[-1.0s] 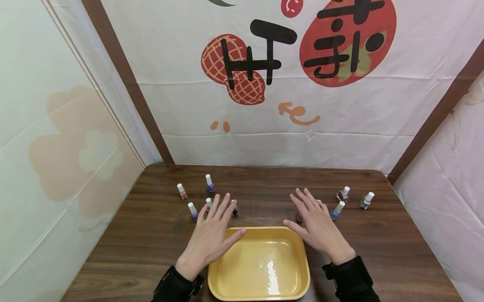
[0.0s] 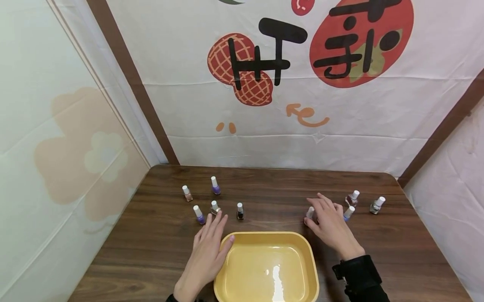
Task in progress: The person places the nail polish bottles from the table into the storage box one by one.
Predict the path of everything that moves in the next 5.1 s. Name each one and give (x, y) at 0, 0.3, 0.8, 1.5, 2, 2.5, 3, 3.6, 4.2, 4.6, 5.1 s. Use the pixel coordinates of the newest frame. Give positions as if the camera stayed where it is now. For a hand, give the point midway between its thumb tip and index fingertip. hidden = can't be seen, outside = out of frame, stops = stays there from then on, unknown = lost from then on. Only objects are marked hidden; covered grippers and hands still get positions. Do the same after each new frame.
pale pink nail polish bottle: (309, 215) (309, 215) (309, 215) (308, 214) (307, 215) (307, 215) (307, 216) (303, 213) (296, 210) (285, 214) (266, 223)
left hand: (221, 225) (210, 231) (207, 241) (208, 249) (209, 250) stops
right hand: (296, 210) (297, 211) (297, 211) (298, 212) (298, 212) (299, 212) (298, 212) (295, 210) (288, 209) (277, 216) (259, 224)

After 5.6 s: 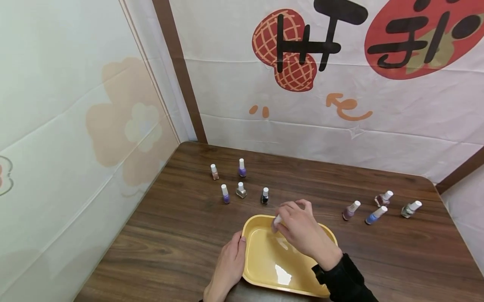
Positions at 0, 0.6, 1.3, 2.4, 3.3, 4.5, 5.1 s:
pale pink nail polish bottle: (276, 224) (264, 228) (257, 231) stops
right hand: (266, 225) (253, 229) (248, 229) (245, 228) (246, 228) (247, 228) (257, 221)

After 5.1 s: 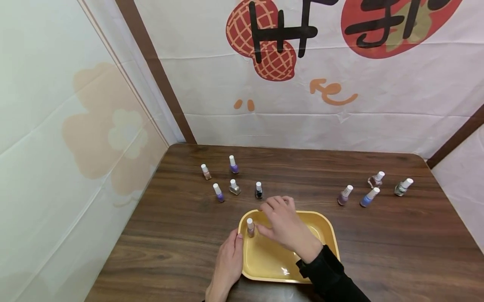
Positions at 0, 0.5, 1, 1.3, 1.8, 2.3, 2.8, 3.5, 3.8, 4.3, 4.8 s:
right hand: (249, 218) (295, 190) (340, 186) (342, 192) (339, 193) stops

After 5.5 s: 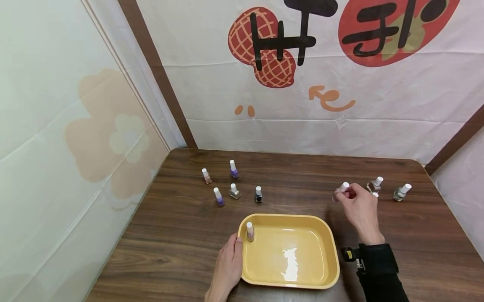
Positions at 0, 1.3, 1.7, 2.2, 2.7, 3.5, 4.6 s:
mauve nail polish bottle: (340, 191) (302, 196) (288, 201) (278, 209) (272, 218) (267, 226) (266, 229)
right hand: (330, 193) (291, 201) (278, 206) (268, 214) (261, 222) (259, 230) (257, 231)

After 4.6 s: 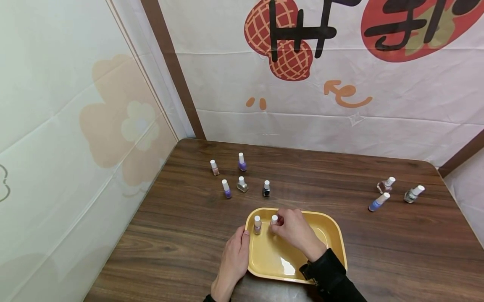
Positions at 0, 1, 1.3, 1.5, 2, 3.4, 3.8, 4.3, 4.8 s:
right hand: (265, 226) (264, 226) (265, 226) (265, 227) (267, 225) (355, 188) (384, 191) (379, 198) (372, 200)

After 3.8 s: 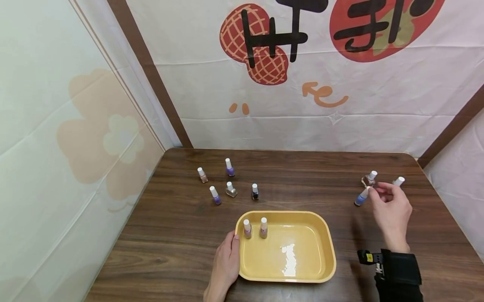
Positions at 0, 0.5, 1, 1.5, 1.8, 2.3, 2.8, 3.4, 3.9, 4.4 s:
right hand: (364, 185) (362, 193) (356, 194) (355, 195) (355, 195) (355, 195) (355, 196) (355, 195) (356, 194) (354, 189)

